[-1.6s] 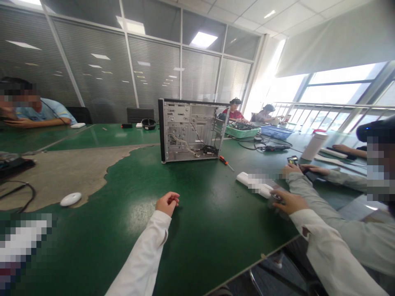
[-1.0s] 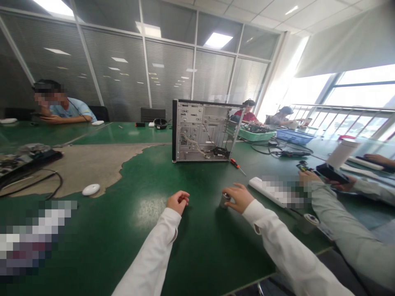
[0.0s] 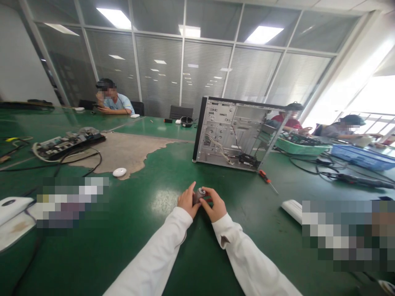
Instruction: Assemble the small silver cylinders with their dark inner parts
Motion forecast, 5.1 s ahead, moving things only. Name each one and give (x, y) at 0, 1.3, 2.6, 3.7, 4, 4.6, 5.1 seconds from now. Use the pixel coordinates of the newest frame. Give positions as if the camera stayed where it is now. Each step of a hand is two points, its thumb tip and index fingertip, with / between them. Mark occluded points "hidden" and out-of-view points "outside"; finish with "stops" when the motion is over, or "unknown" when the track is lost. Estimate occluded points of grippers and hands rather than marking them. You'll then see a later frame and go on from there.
small silver cylinder: (200, 196) (213, 204) (201, 196) (211, 196) (211, 198) (209, 200) (205, 199)
left hand: (198, 204)/(195, 184) (210, 208)/(214, 190) (203, 202)/(200, 192) (207, 195)/(210, 200) (211, 203)/(209, 200) (214, 213)/(209, 199) (208, 208)/(204, 196)
right hand: (202, 201)/(202, 189) (214, 198)/(209, 195) (213, 203)/(214, 191) (219, 197)/(220, 189) (218, 199)/(217, 188) (215, 201)/(214, 190) (211, 208)/(209, 195)

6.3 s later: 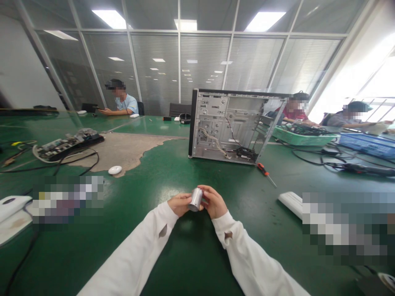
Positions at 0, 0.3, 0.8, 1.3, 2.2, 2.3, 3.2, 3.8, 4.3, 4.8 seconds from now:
small silver cylinder: (196, 199) (195, 197) (197, 196) (198, 197) (198, 192) (198, 193) (195, 195) (192, 194) stops
left hand: (192, 200)/(200, 201) (191, 194)/(200, 194) (192, 191)/(204, 197) (197, 191)/(196, 192) (195, 191)/(196, 193) (198, 195)/(195, 193) (198, 204)/(197, 194) (194, 201)/(192, 190) (190, 202)/(188, 189) (187, 203)/(188, 189)
right hand: (203, 193)/(199, 188) (201, 196)/(200, 188) (203, 191)/(198, 192) (202, 193)/(204, 187) (203, 193)/(204, 182) (203, 194)/(204, 182) (200, 198)/(196, 191) (206, 192)/(205, 190) (217, 201)/(210, 190) (217, 202)/(211, 192)

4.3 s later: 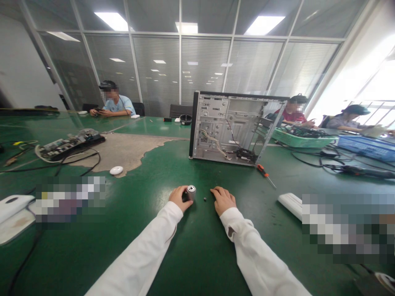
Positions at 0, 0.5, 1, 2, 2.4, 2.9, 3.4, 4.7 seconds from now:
small silver cylinder: (191, 193) (190, 193) (190, 194) (293, 246) hidden hidden hidden hidden
left hand: (190, 202)/(189, 189) (188, 203)/(188, 189) (185, 204)/(188, 191) (196, 213)/(200, 210) (197, 212)/(200, 209) (193, 208)/(198, 206) (194, 207)/(198, 205) (187, 199)/(191, 193)
right hand: (218, 201)/(210, 190) (218, 202)/(211, 193) (220, 213)/(216, 201) (285, 247)/(294, 234) (287, 241)/(297, 223) (204, 203)/(196, 199) (303, 217)/(302, 211) (294, 227)/(303, 214)

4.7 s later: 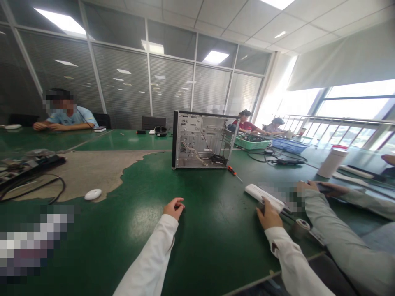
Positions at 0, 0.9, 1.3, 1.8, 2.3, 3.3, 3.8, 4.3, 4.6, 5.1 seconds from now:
small silver cylinder: hidden (177, 196) (177, 195) (180, 197) (179, 198) (191, 193) (187, 195) (188, 202) stops
left hand: (181, 207)/(184, 200) (179, 201)/(174, 189) (179, 198)/(180, 192) (176, 191)/(174, 191) (175, 192)/(180, 195) (177, 193)/(182, 194) (177, 192)/(178, 190) (190, 208)/(189, 195) (189, 208)/(186, 196) (191, 212)/(190, 200)
right hand: (259, 207)/(262, 197) (185, 206)/(187, 185) (191, 202)/(192, 188) (187, 206)/(187, 191) (187, 205)/(186, 191) (192, 196)/(196, 189) (187, 202)/(191, 198) (188, 211)/(186, 202) (190, 210)/(186, 194) (191, 199)/(187, 198)

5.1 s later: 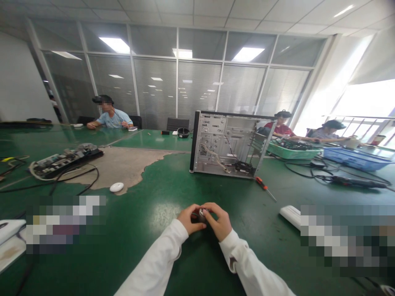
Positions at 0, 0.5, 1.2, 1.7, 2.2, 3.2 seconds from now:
small silver cylinder: (201, 215) (198, 211) (189, 205) (193, 207) (210, 221) hidden
left hand: (205, 227)/(205, 211) (201, 220)/(200, 209) (192, 213)/(189, 202) (193, 216)/(191, 204) (202, 228)/(208, 218) (201, 221)/(205, 213)
right hand: (206, 211)/(201, 209) (217, 202)/(214, 199) (219, 218)/(215, 205) (216, 216)/(211, 204) (212, 230)/(208, 214) (216, 222)/(207, 213)

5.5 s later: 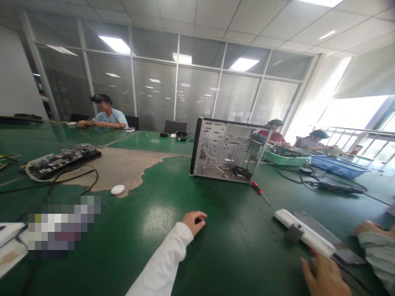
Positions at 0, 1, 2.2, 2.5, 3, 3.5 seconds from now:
left hand: (204, 223)/(207, 218) (196, 219)/(197, 206) (200, 219)/(197, 210) stops

